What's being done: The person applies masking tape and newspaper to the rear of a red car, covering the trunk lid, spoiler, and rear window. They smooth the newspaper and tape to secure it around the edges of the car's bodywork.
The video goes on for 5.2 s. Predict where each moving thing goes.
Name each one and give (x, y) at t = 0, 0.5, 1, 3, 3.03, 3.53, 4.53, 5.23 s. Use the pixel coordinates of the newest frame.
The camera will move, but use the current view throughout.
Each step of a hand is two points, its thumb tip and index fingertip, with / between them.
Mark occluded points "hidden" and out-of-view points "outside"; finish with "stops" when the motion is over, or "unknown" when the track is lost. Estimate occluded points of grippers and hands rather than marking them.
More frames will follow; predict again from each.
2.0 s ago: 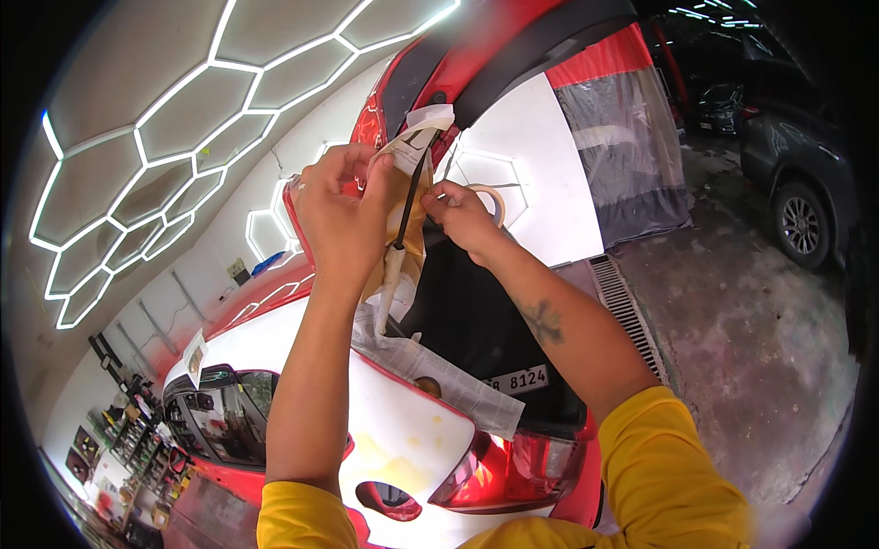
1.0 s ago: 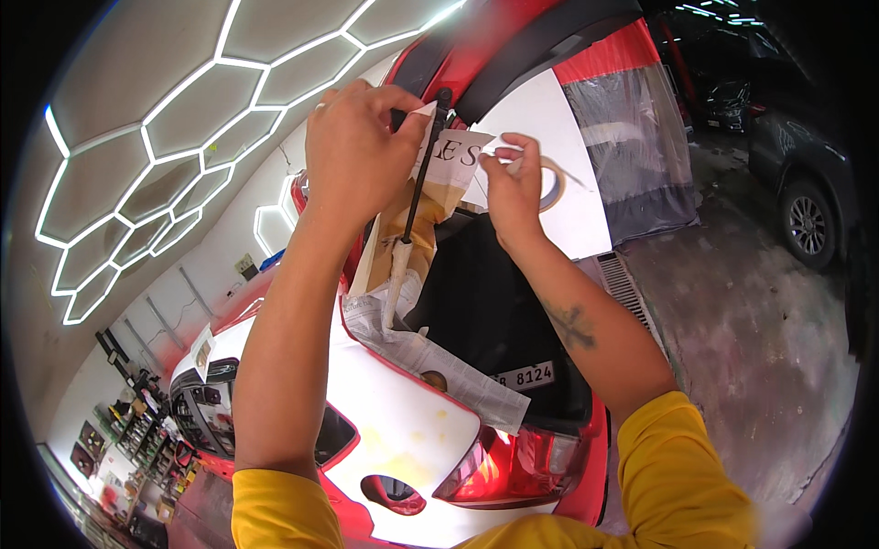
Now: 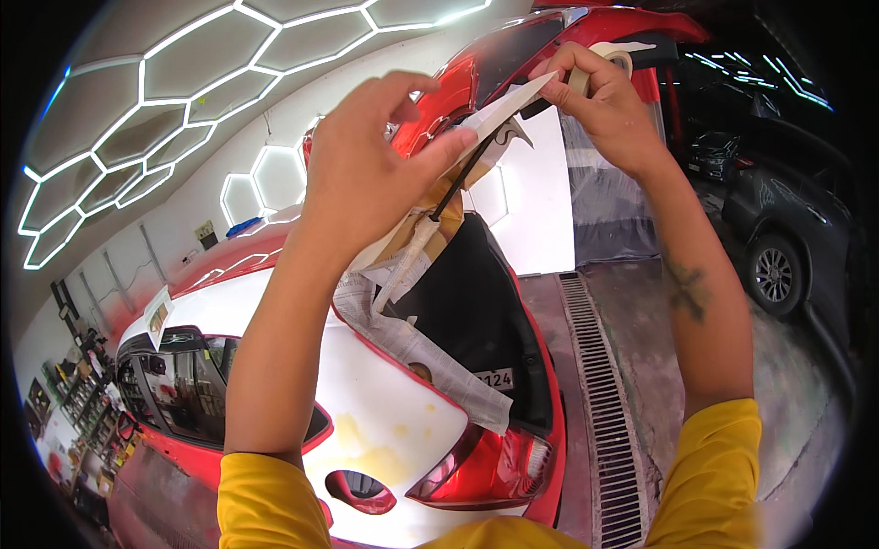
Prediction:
masking tape roll: (604, 66) (600, 100) (596, 128) outside outside (635, 0) (662, 27) (611, 166)
newspaper sheet with large lettering and yellow picture: (460, 158) (434, 153) (470, 125) (407, 177) (408, 176) (426, 156) (523, 145) (458, 162)
left hand: (456, 137)/(431, 83) (413, 147)/(399, 143) (477, 130)/(433, 106) (485, 247)/(420, 200) (486, 245)/(421, 198) (499, 222)/(432, 170) (567, 113)/(515, 24) (429, 260)/(407, 230)
right hand: (534, 84)/(547, 89) (444, 79)/(441, 33) (508, 132)/(520, 115) (540, 33)/(561, 36) (539, 32)/(561, 37) (529, 36)/(539, 32) (534, 29)/(593, 24) (525, 137)/(536, 134)

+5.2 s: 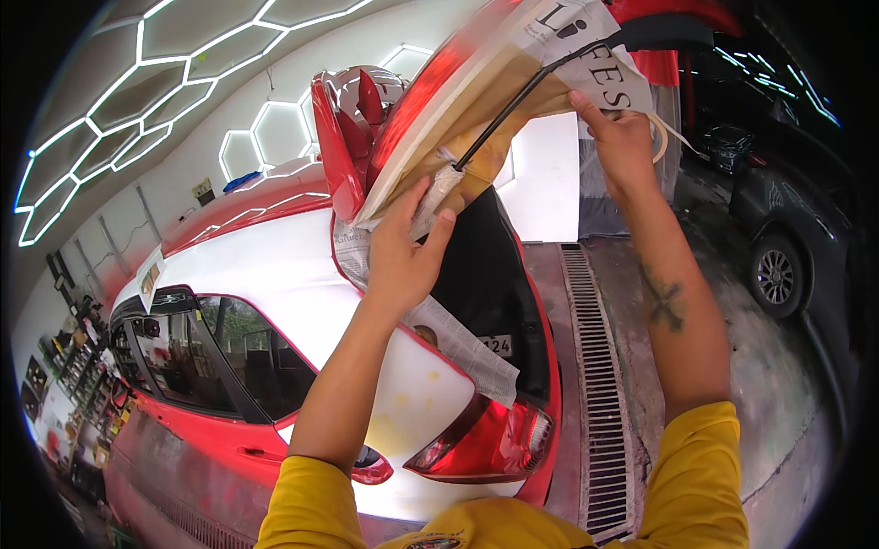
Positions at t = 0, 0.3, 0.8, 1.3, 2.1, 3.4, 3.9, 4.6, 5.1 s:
masking tape roll: (651, 137) (640, 134) (605, 323) (531, 258) (475, 177) (603, 372) (581, 344) (577, 336) (627, 180)
newspaper sheet with large lettering and yellow picture: (505, 103) (502, 77) (492, 96) stops
torn strip of masking tape: hidden hidden hidden hidden hidden hidden hidden (554, 392) (592, 226)
left hand: (450, 213)/(426, 180) (480, 185)/(445, 136) (367, 277)/(357, 265) (403, 248)/(366, 220) (420, 245)/(376, 215) (398, 197)/(396, 198) (559, 363)/(518, 331) (543, 414)/(541, 411) (603, 242)/(618, 211)
right hand: (565, 94)/(574, 94) (567, 74)/(579, 79) (558, 307)/(572, 287) (448, 260)/(425, 232) (433, 208)/(394, 166) (581, 387)/(580, 356) (596, 369)/(577, 315) (583, 318)/(586, 297) (589, 216)/(598, 201)

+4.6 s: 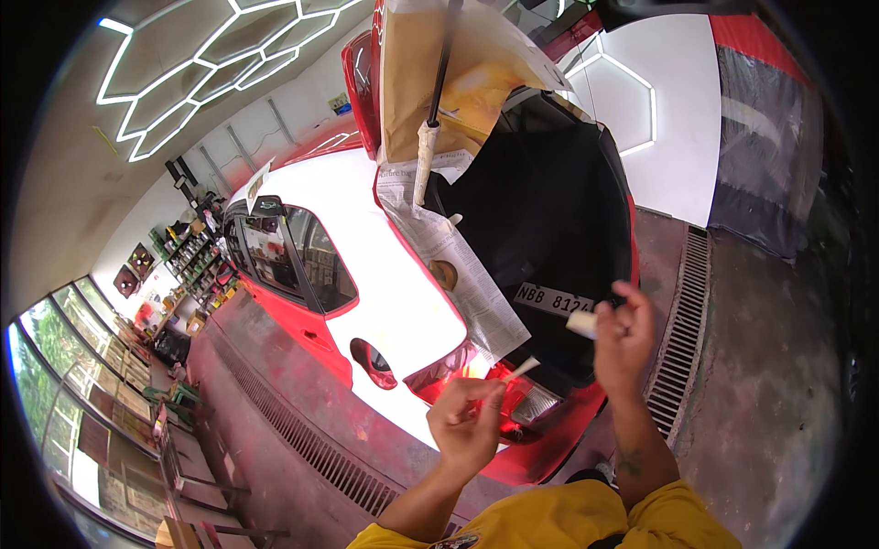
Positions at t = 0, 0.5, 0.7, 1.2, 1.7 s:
masking tape roll: (588, 325) (666, 153) (674, 94) outside (711, 14)
newspaper sheet with large lettering and yellow picture: (460, 75) (460, 75) (452, 76) (485, 24) (497, 12)
torn strip of masking tape: (519, 371) (578, 201) (587, 54) outside hidden
left hand: (497, 387)/(495, 383) (545, 222)/(538, 185) (422, 130)/(387, 103) outside outside
right hand: (603, 309)/(614, 286) (584, 188)/(599, 171) (539, 134)/(598, 41) outside outside

